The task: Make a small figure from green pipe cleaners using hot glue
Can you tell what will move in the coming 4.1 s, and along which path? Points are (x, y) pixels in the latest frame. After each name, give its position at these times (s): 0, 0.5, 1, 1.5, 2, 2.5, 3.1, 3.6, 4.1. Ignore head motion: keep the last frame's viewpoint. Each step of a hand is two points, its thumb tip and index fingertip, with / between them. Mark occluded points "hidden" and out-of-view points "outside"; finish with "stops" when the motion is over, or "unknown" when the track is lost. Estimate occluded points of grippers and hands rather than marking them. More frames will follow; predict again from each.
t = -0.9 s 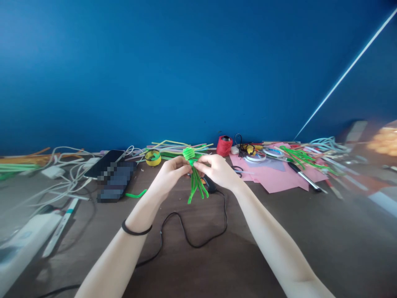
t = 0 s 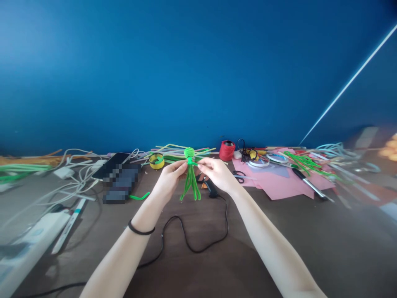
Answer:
green pipe cleaner figure: (190, 171) (194, 163) (194, 163) (193, 162) (195, 162) (197, 160) stops
left hand: (190, 164)/(195, 162) (195, 167)/(197, 164) (195, 166)/(200, 164) (194, 165)/(200, 170) (198, 167)/(198, 173) (192, 175)/(196, 177) (118, 196)/(122, 190) (113, 194)/(117, 187) (124, 191)/(127, 186)
right hand: (198, 166)/(194, 168) (201, 159)/(200, 161) (201, 159)/(201, 159) (201, 159)/(202, 159) (195, 165)/(190, 163) (196, 163)/(193, 164) stops

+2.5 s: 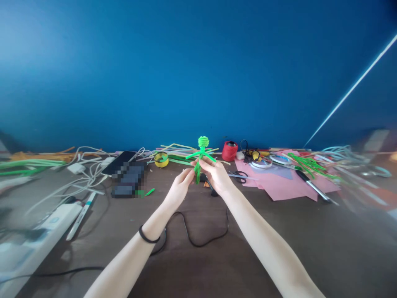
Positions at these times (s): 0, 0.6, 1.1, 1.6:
left hand: (195, 172)/(199, 174) (126, 190)/(129, 185) (122, 188)/(125, 182) (132, 186)/(134, 181)

